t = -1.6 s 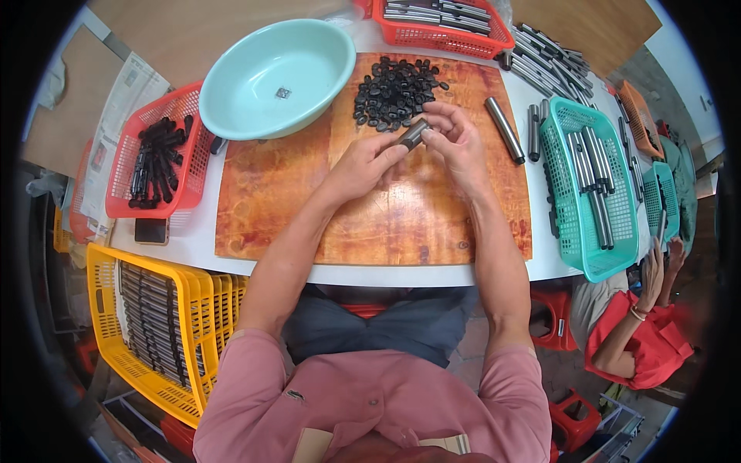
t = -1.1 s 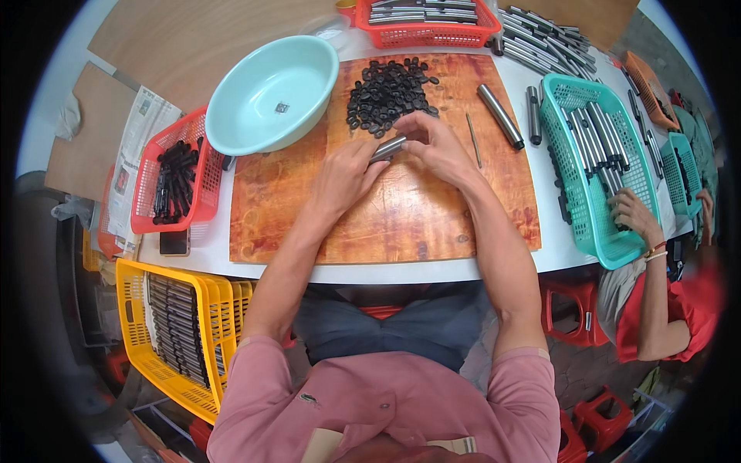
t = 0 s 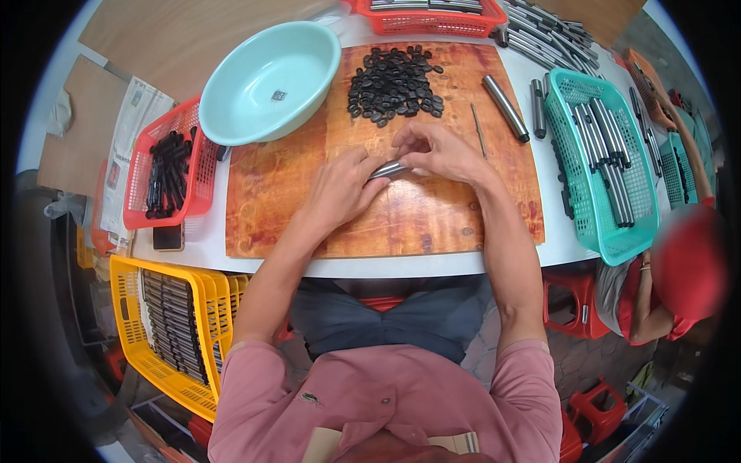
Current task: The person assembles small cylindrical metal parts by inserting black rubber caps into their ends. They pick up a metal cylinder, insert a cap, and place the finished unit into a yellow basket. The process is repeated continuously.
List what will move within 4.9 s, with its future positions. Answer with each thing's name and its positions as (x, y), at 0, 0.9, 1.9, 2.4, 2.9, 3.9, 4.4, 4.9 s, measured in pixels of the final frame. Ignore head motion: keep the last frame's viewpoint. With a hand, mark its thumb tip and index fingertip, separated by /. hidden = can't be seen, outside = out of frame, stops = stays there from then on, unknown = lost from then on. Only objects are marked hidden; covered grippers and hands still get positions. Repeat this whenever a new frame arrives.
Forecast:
silver metal tube: (382, 172) (382, 184) (271, 267) (151, 313) (146, 284) (150, 277) stops
left hand: (385, 182)/(384, 163) (389, 191)/(382, 176) (277, 269)/(276, 245) (155, 311)/(150, 308) (146, 287)/(143, 282) (151, 280)/(143, 274) (152, 271)/(145, 268) (153, 270)/(145, 269)
right hand: (406, 163)/(397, 147) (380, 134)/(389, 137) (407, 104)/(402, 115) (417, 105)/(418, 112) (427, 110)/(433, 119) stops

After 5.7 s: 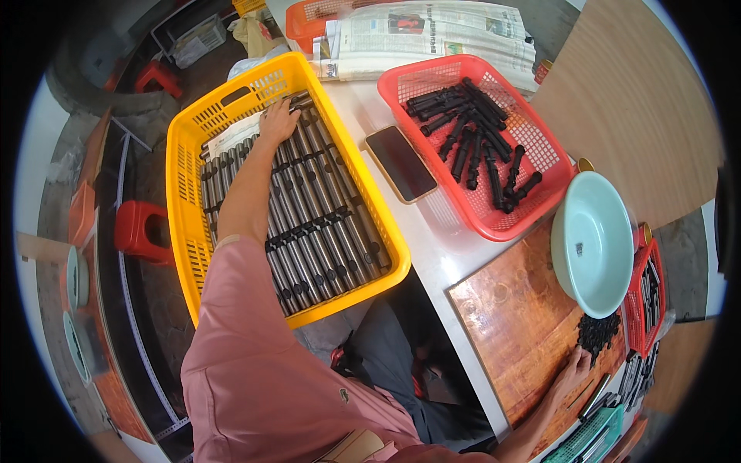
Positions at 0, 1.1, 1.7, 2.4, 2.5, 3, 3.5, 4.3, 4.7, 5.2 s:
silver metal tube: (594, 395) (594, 395) (593, 389) (598, 366) (589, 355) (574, 348) stops
small black rubber cap: hidden hidden hidden hidden hidden hidden (585, 358) (570, 347) (574, 351) (577, 348)
left hand: (298, 111)/(288, 98) (362, 49)/(365, 25) (574, 352)/(577, 353) (586, 342)/(590, 331) (590, 347)/(595, 333) (582, 343)/(586, 336) stops
right hand: (581, 347)/(574, 354) (574, 340)/(575, 340) (586, 400)/(586, 401) (588, 376)/(585, 370) (578, 366)/(577, 361) (594, 357)/(593, 357) (584, 363)/(588, 359) (566, 353)/(572, 349) (576, 355)/(576, 352) (577, 354)/(581, 349)

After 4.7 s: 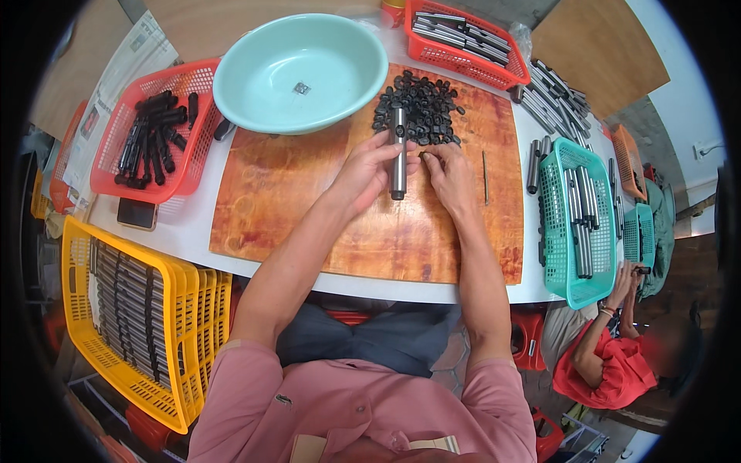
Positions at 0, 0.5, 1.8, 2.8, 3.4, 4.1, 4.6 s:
silver metal tube: (398, 153) (395, 153) (394, 154) (407, 168) (404, 181) (401, 187) (406, 183)
left hand: (399, 143)/(406, 135) (398, 141)/(404, 135) (387, 137)/(398, 135) (407, 150)/(418, 139) (409, 150)/(420, 165) (414, 153)/(423, 174) (417, 153)/(425, 177)
right hand: (429, 155)/(429, 152) (429, 153)/(430, 145) (421, 162)/(429, 154) (418, 160)/(424, 146) (419, 152)/(423, 136) (423, 153)/(426, 139) (430, 151)/(437, 132)

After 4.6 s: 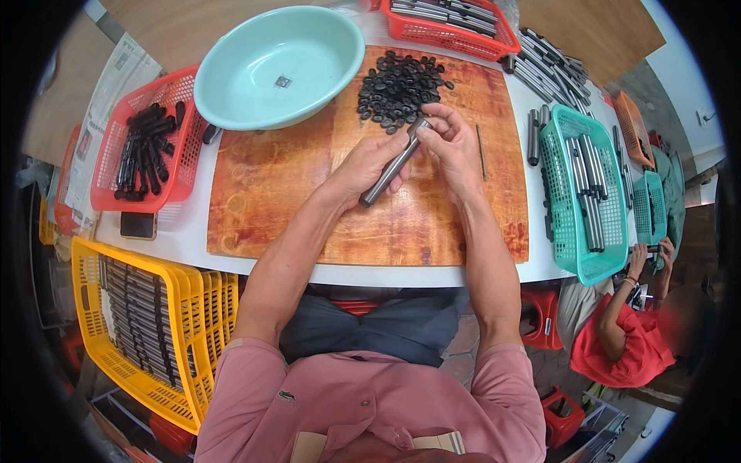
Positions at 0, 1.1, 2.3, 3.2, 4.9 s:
silver metal tube: (395, 164) (380, 164) (381, 181) (384, 179) (281, 220)
left hand: (405, 133)/(417, 157) (382, 174)/(384, 155) (387, 188)/(385, 172) (388, 187)/(385, 172) (281, 220)/(282, 214)
right hand: (419, 129)/(425, 109) (405, 161)/(397, 141) (380, 128)/(388, 133) (384, 128)/(391, 133) unknown

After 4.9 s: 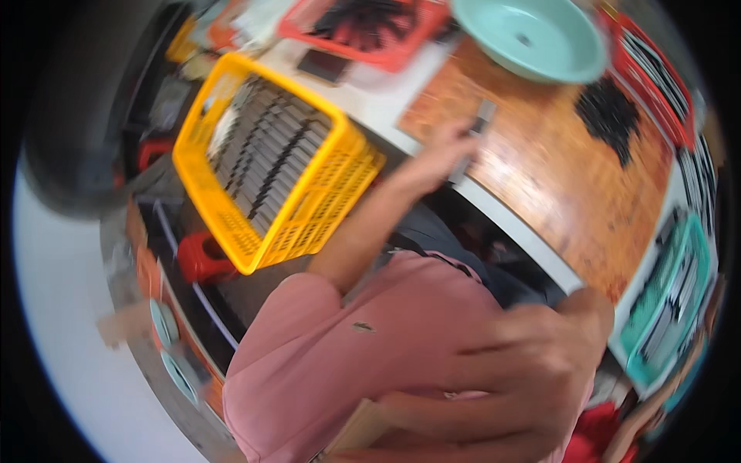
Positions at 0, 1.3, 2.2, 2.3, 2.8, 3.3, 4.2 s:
silver metal tube: (470, 144) (231, 103) (241, 98) (241, 97) (242, 97) hidden hidden
left hand: (472, 143)/(473, 140) (229, 106)/(227, 98) (240, 95)/(239, 92) (241, 94)/(238, 91) (249, 91)/(239, 90) (250, 98)/(252, 91) (283, 13)/outside
right hand: (373, 437)/outside (521, 174)/(518, 164) (522, 176)/(519, 165) (522, 177)/(519, 165) (522, 176)/(519, 164) (510, 175)/(508, 164) (656, 226)/(657, 229)

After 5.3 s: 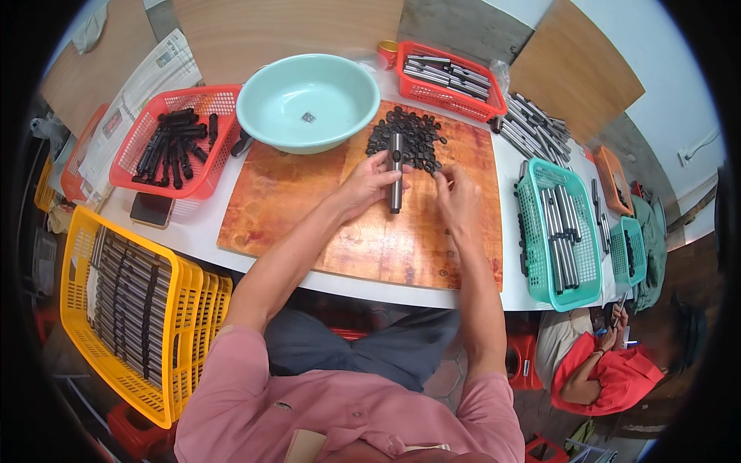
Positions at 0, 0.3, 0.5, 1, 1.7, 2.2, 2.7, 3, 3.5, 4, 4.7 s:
silver metal tube: (396, 172) (391, 172) (391, 174) (390, 175) (389, 176) (388, 179) (390, 181) (393, 184) (397, 190) (389, 192) (388, 209)
small black rubber cap: (438, 174) (434, 173) (428, 179) (430, 179) (423, 180) (421, 180) (419, 181) (417, 171) (407, 173) (399, 176) hidden
left hand: (400, 173)/(401, 156) (394, 171)/(396, 160) (395, 172)/(398, 163) (395, 171)/(397, 164) (394, 171)/(395, 166) (393, 170)/(397, 168) (388, 167)/(396, 166) (393, 171)/(403, 169) (398, 175)/(409, 165) (398, 171)/(406, 173) (402, 179)/(410, 198)
right hand: (437, 176)/(442, 175) (437, 172)/(439, 169) (430, 180)/(433, 176) (430, 182)/(435, 176) (430, 178)/(430, 175) (422, 183)/(429, 177) (419, 184)/(426, 178) (419, 180)/(424, 169) (407, 181)/(414, 169) (400, 184)/(405, 173) (408, 176)/(409, 170)

